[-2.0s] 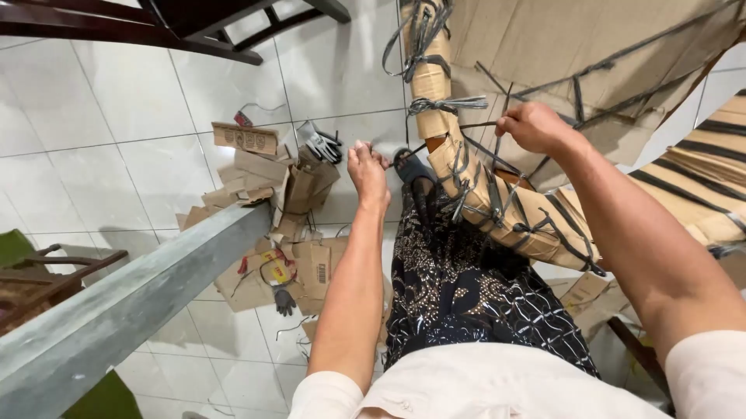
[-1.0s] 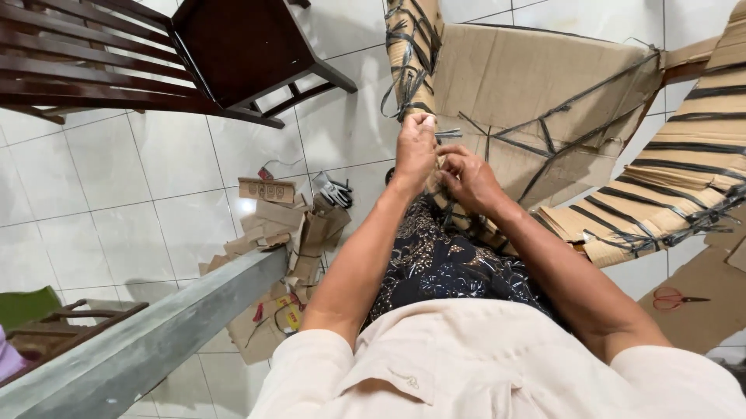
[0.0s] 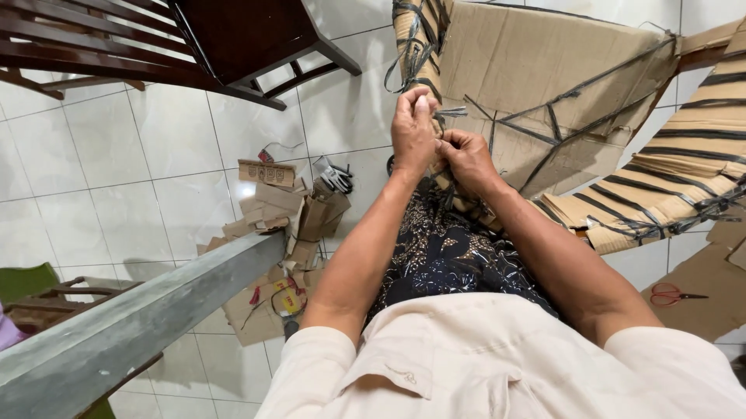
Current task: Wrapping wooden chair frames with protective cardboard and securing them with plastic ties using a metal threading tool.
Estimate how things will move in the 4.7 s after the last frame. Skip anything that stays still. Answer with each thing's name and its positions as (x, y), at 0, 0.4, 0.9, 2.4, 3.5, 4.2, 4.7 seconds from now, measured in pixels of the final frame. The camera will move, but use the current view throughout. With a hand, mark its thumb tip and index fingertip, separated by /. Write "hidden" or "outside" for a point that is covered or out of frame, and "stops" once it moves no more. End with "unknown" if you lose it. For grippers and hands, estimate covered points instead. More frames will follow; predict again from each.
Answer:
short black plastic tie: (439, 137) (442, 138) (438, 145) (427, 140) (422, 143) (429, 147) (431, 142)
left hand: (422, 100)/(430, 92) (437, 144)/(440, 138) (444, 140)/(447, 142) (422, 124)/(429, 139) (412, 137)/(413, 128) (438, 155)/(423, 152) (413, 158)/(408, 162)
right hand: (432, 141)/(433, 148) (441, 139)/(441, 140) (438, 139)/(440, 134) (433, 142)/(430, 136) (439, 161)/(436, 152) (434, 147)/(435, 150) (445, 137)/(454, 140)

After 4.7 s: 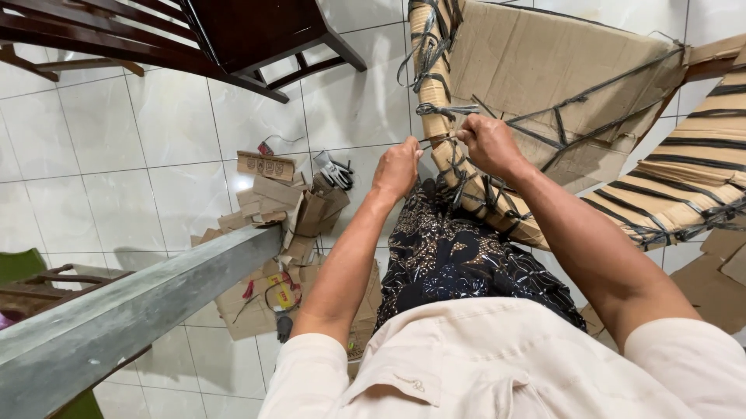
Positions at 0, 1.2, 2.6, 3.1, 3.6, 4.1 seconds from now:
left hand: (421, 154)/(416, 158) (450, 139)/(450, 136) (441, 140)/(434, 136) (444, 139)/(438, 136) (444, 135)/(440, 133) (437, 132)/(427, 122)
right hand: (455, 134)/(463, 138) (452, 131)/(456, 138) (450, 146)/(451, 146) (454, 133)/(454, 136) (452, 131)/(448, 136) (442, 142)/(444, 140)

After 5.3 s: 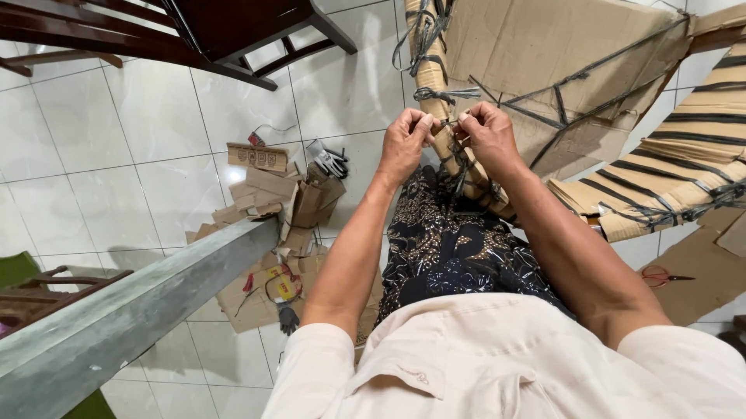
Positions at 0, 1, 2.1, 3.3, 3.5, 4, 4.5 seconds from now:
left hand: (431, 114)/(436, 122) (408, 128)/(406, 140) (448, 125)/(450, 117) (438, 115)/(437, 120) (440, 113)/(438, 114) (439, 128)/(427, 104) (434, 129)/(426, 106)
right hand: (460, 115)/(459, 122) (467, 121)/(467, 126) (449, 118)/(450, 122) (450, 120)/(451, 120) (451, 120)/(451, 121) (446, 117)/(443, 111) (443, 123)/(440, 121)

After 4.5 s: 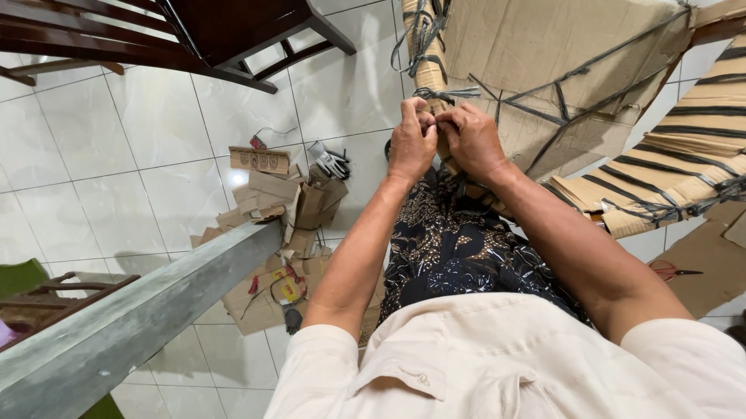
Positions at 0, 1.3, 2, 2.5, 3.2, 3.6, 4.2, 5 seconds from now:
left hand: (433, 129)/(424, 106) (441, 125)/(436, 132) (432, 134)/(428, 140) (432, 135)/(427, 144) (432, 129)/(430, 135) (440, 126)/(438, 125) (436, 119)/(432, 124) (440, 131)/(441, 131)
right hand: (442, 123)/(438, 121) (440, 123)/(439, 121) (447, 122)/(449, 122) (447, 129)/(451, 129) stops

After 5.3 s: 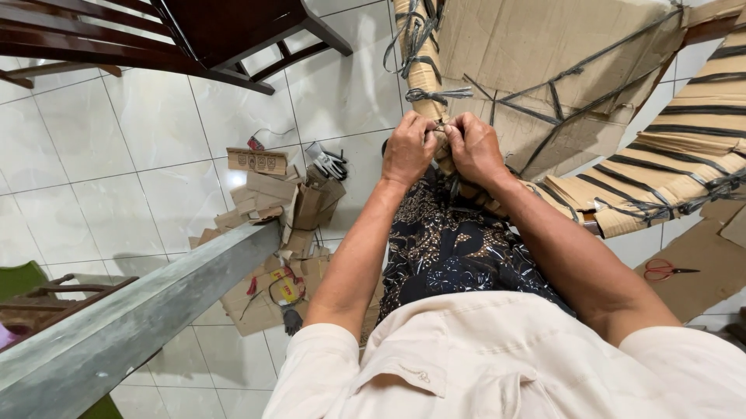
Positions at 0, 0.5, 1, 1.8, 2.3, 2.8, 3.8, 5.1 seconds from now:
long black plastic tie: hidden hidden (476, 126) (449, 134) (451, 139) (536, 101) (525, 186) (448, 197)
left hand: (431, 133)/(433, 129) (422, 111)/(409, 95) (428, 95)/(398, 84) (425, 88)/(396, 81) (424, 89)/(397, 83) (424, 88)/(395, 79) (453, 194)/(443, 203) (295, 186)/(295, 203)
right hand: (446, 129)/(450, 131) (472, 141)/(465, 139) (525, 138)/(516, 136) (502, 148)/(499, 148) (462, 155)/(471, 138) (545, 76)/(540, 77) (623, 137)/(612, 141) (627, 153)/(604, 159)

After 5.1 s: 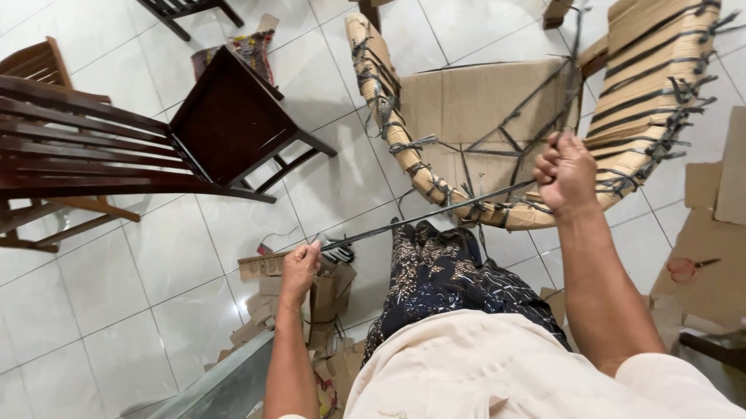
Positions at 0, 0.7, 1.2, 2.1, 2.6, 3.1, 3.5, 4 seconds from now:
long black plastic tie: (449, 209) (417, 231) (478, 237) (384, 196) (450, 86) (551, 51) (424, 143) (413, 131)
left hand: (318, 241)/(320, 258) (372, 209)/(386, 230) (326, 228)/(333, 231) (225, 212)/(238, 228) (329, 110)/(328, 119) (355, 143)/(353, 149) (376, 143)/(377, 154) (365, 139)/(367, 142)
right hand: (568, 132)/(554, 140) (449, 231)/(448, 244) (485, 212)/(482, 226) (495, 176)/(483, 177) unknown

